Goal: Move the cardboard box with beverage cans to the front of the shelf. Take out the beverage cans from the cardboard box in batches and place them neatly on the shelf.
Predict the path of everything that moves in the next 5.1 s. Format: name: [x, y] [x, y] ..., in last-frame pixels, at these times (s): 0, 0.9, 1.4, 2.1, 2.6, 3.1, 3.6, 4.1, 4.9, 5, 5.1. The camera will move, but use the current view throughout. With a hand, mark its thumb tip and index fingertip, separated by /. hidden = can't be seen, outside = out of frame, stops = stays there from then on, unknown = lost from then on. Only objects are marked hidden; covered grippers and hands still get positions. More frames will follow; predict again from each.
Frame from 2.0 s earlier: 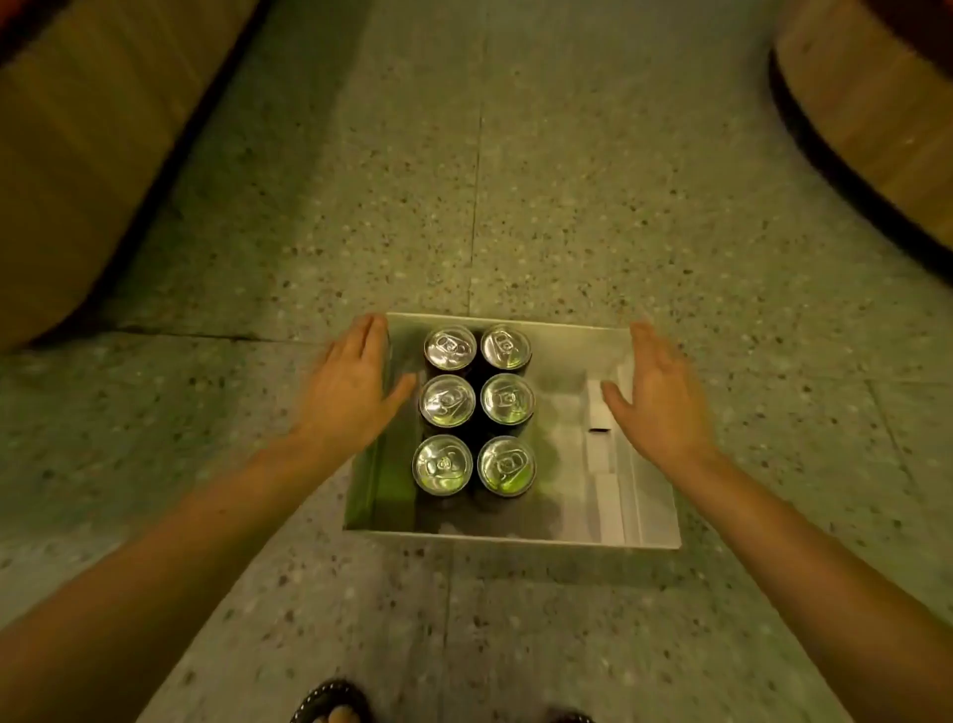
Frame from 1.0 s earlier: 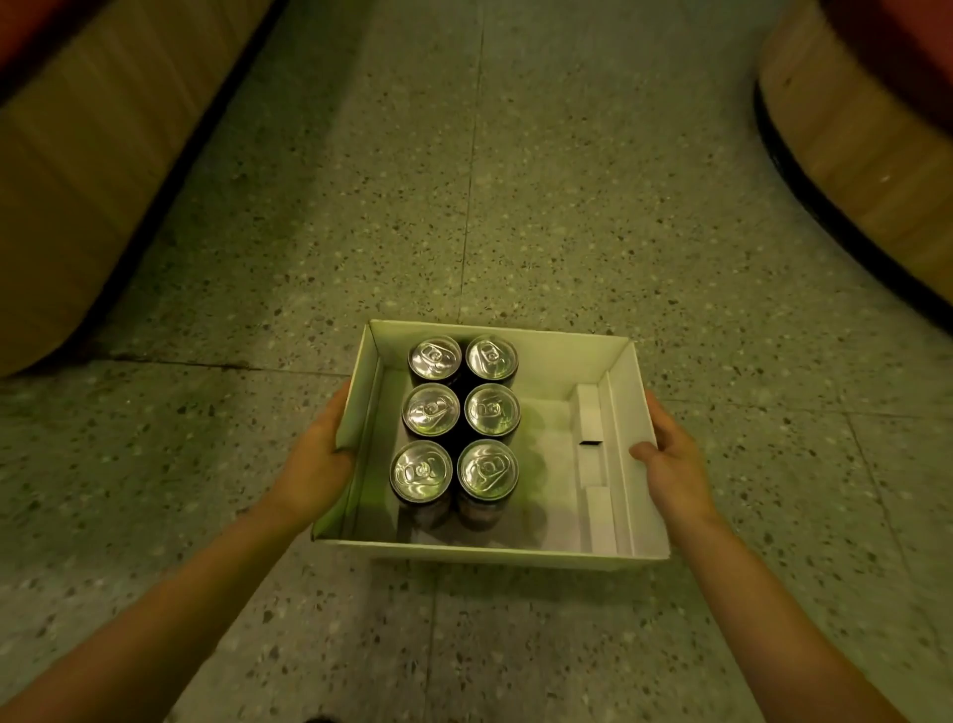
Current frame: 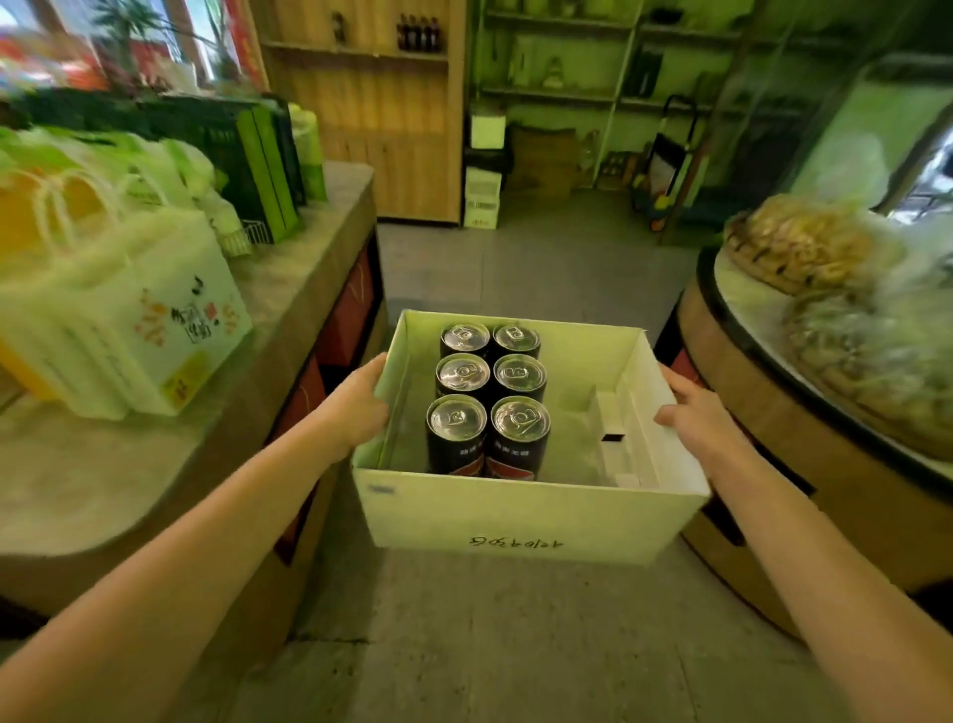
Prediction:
white cardboard box: [529, 444] [525, 220] [481, 146] [457, 96] [419, 83] [385, 73] [355, 67] [333, 82] [346, 180] [347, 192] [349, 201]
left hand: [401, 412]/[417, 353] [435, 195]/[436, 164] [417, 125]/[417, 105] [411, 85]/[409, 72] [380, 78]/[375, 66] [349, 67]/[344, 55] [324, 68]/[320, 56] [306, 84]/[308, 74] [322, 183]/[327, 174] [325, 195]/[329, 186] [327, 203]/[330, 194]
right hand: [657, 412]/[647, 354] [602, 186]/[594, 160] [534, 129]/[530, 112] [491, 80]/[486, 68] [447, 70]/[443, 61] [408, 61]/[405, 54] [378, 58]/[376, 52] [356, 81]/[358, 75] [366, 181]/[369, 176] [367, 194]/[371, 189] [368, 202]/[372, 198]

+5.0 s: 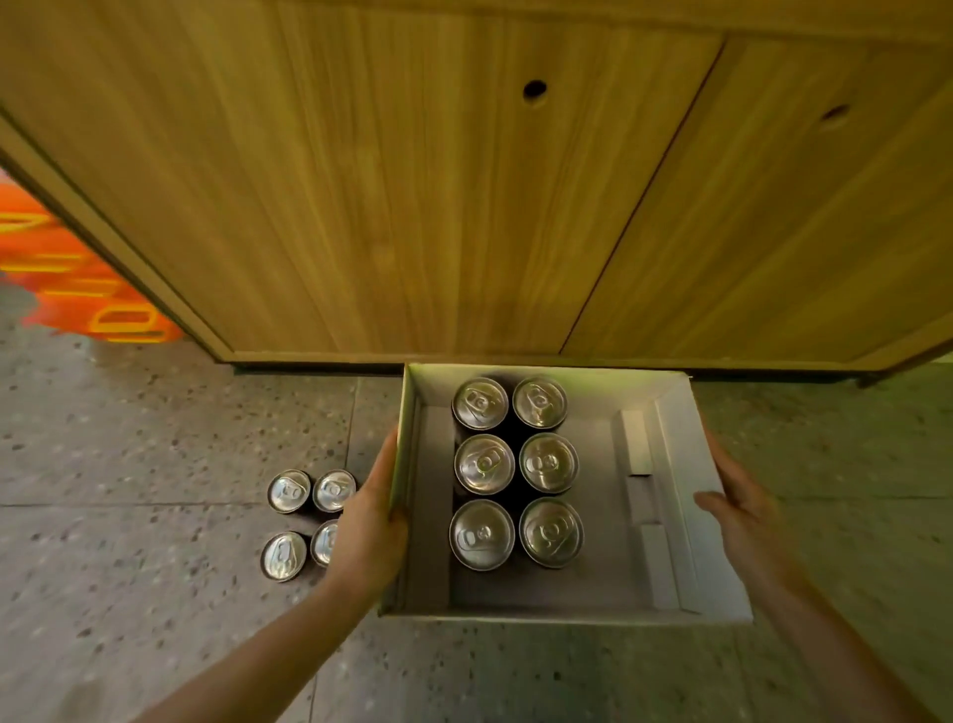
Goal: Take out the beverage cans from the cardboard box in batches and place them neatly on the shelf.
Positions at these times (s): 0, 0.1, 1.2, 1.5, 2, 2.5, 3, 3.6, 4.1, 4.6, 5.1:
white cardboard box: [560, 496] [548, 506] [509, 518] stops
black Pepsi can: [481, 405] [481, 405] [481, 405] [457, 488] [457, 481] [449, 448] hidden hidden hidden hidden hidden
black Pepsi can: [539, 405] [539, 405] [539, 405] [495, 484] [495, 476] [507, 444] hidden hidden hidden hidden hidden
left hand: [398, 512]/[409, 418] [409, 520]/[412, 437] [444, 519]/[415, 465] [479, 486]/[460, 449] [481, 490]/[463, 453] [486, 440]/[462, 398] unknown
right hand: [697, 490]/[700, 428] [667, 500]/[671, 447] [565, 482]/[576, 454] [477, 487]/[496, 451] [479, 488]/[499, 446] [487, 445]/[511, 396] unknown

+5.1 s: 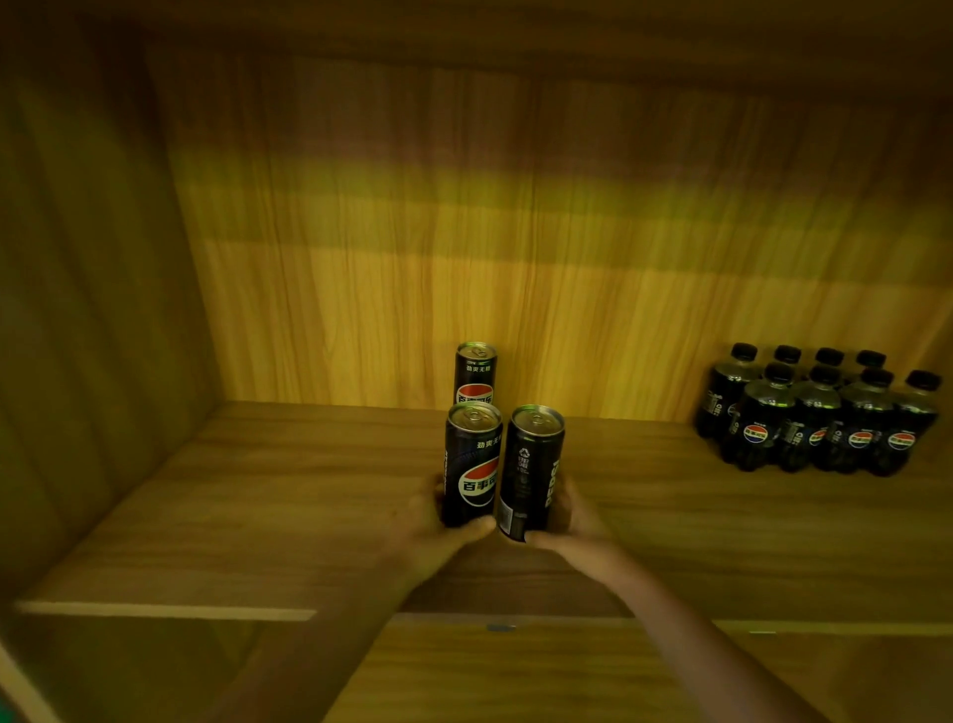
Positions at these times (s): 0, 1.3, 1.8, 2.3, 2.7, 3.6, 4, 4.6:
black Pepsi can: [472, 467] [472, 472] [475, 436] [479, 427] [480, 413] stops
black Pepsi can: [530, 473] [529, 472] [523, 438] [526, 427] [526, 414] stops
left hand: [496, 523]/[458, 476] [492, 524]/[448, 474] [483, 482]/[443, 445] [483, 476]/[454, 435] [478, 487]/[438, 432] outside/[384, 686] outside outside
right hand: [516, 537]/[542, 469] [510, 528]/[532, 489] [498, 483]/[531, 469] [502, 471]/[536, 462] [512, 471]/[560, 445] outside/[491, 682] outside outside

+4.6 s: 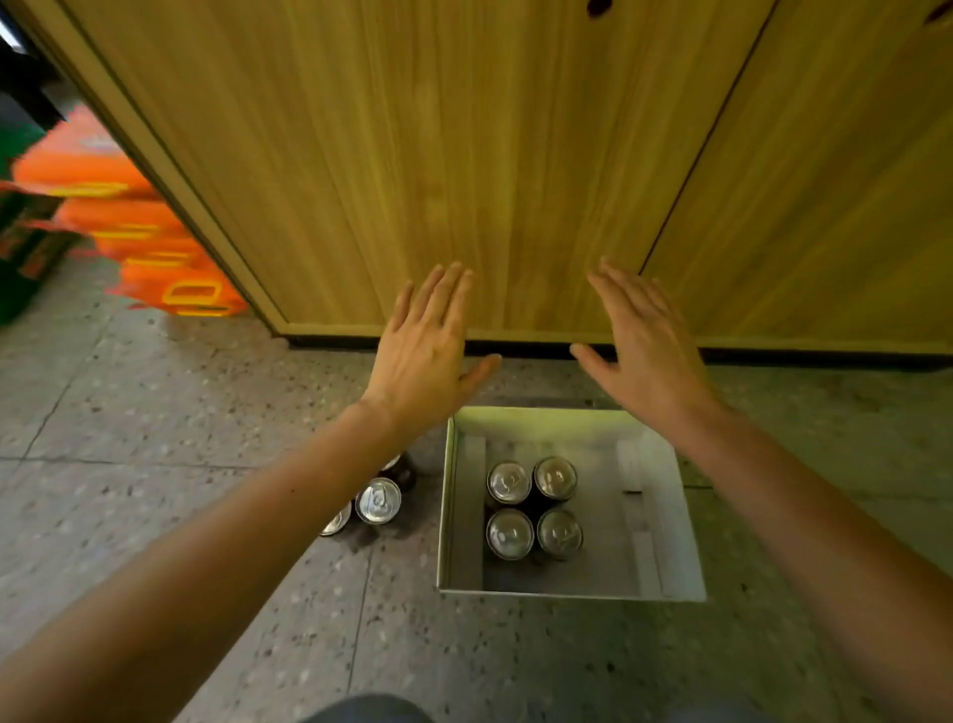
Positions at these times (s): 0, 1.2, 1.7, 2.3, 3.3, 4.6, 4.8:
black Pepsi can: [508, 484] [510, 459] [520, 111] hidden hidden hidden hidden
black Pepsi can: [554, 480] [552, 459] [671, 97] hidden hidden hidden hidden
left hand: [499, 358]/[466, 277] [532, 477]/[505, 434] [604, 116]/[535, 73] unknown
right hand: [566, 348]/[586, 271] [532, 472]/[551, 429] [605, 146]/[656, 54] unknown

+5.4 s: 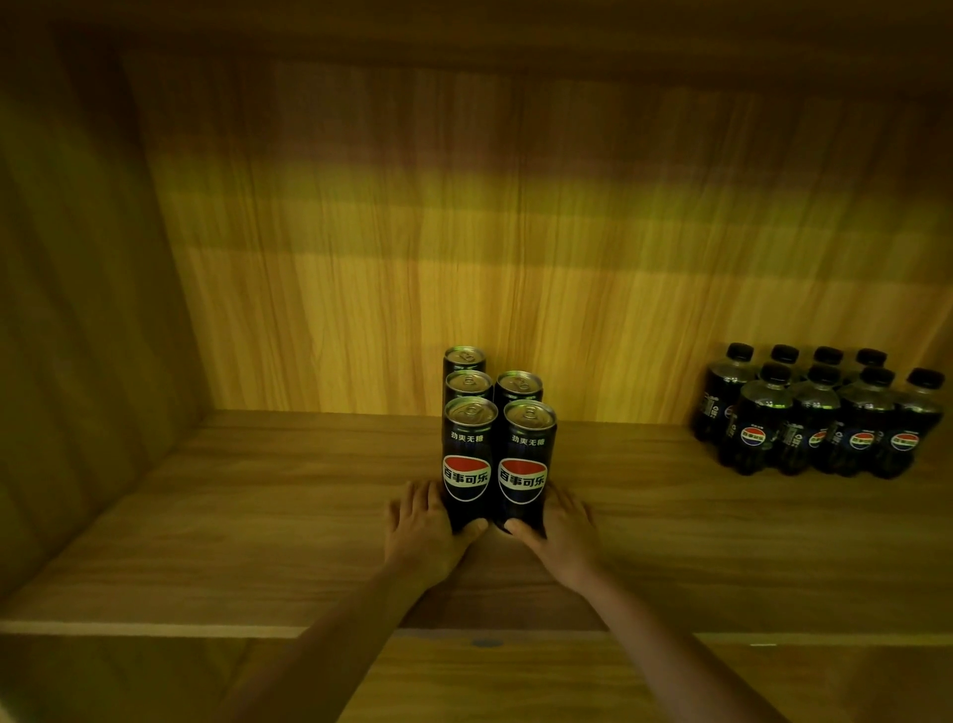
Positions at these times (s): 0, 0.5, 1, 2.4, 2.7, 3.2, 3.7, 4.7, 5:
black Pepsi can: [469, 464] [468, 460] [469, 423] stops
black Pepsi can: [524, 467] [524, 460] [525, 426] stops
left hand: [483, 511]/[435, 468] [486, 515]/[431, 464] [439, 515]/[378, 436] outside outside outside outside outside outside
right hand: [508, 514]/[530, 473] [493, 512]/[529, 466] [518, 512]/[559, 440] outside outside outside outside outside outside

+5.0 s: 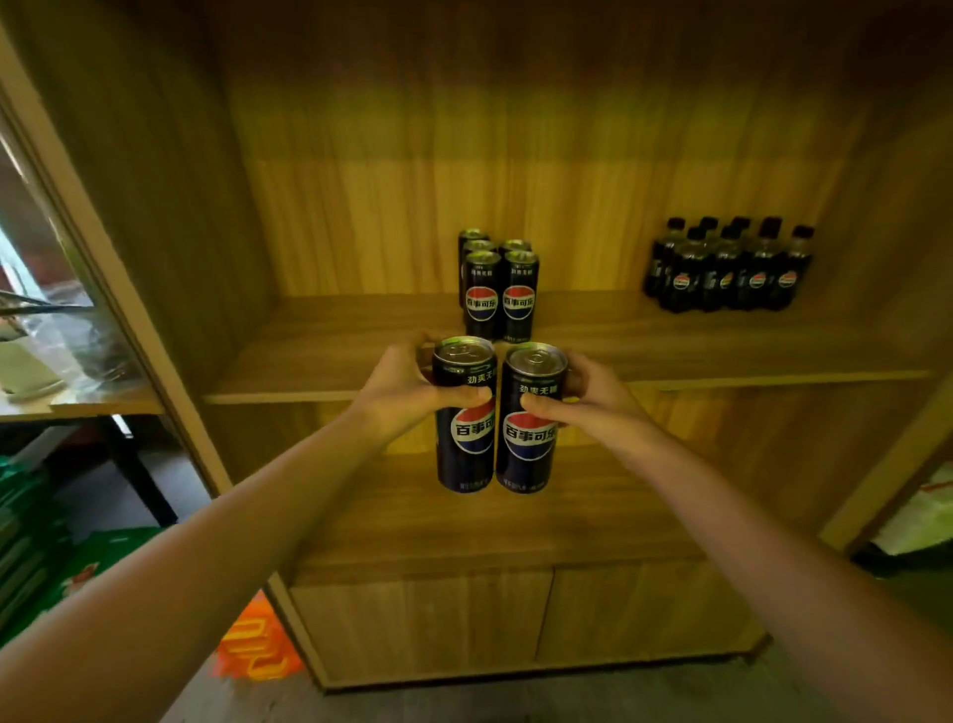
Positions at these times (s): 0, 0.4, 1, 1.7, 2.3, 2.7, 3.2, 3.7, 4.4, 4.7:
black Pepsi can: [465, 414] [495, 336] [491, 311] [489, 316] [487, 317] [487, 315] [485, 310] [485, 310] hidden hidden
black Pepsi can: [530, 417] [541, 340] [528, 312] [528, 319] [526, 321] [527, 321] [522, 309] [522, 309] hidden hidden
left hand: [488, 394]/[464, 343] [508, 320]/[491, 285] [495, 309]/[480, 271] [505, 349]/[465, 351] [496, 351]/[463, 345] [498, 352]/[464, 338] [433, 350]/[394, 302] [357, 417]/[316, 352] [323, 632]/[291, 572] [344, 711]/[321, 661]
right hand: [517, 401]/[533, 351] [530, 321]/[544, 293] [518, 302]/[528, 281] [507, 354]/[531, 351] [508, 358]/[532, 341] [509, 359]/[533, 338] [507, 328]/[526, 286] [394, 410]/[412, 343] [351, 635]/[366, 560] [359, 720]/[371, 658]

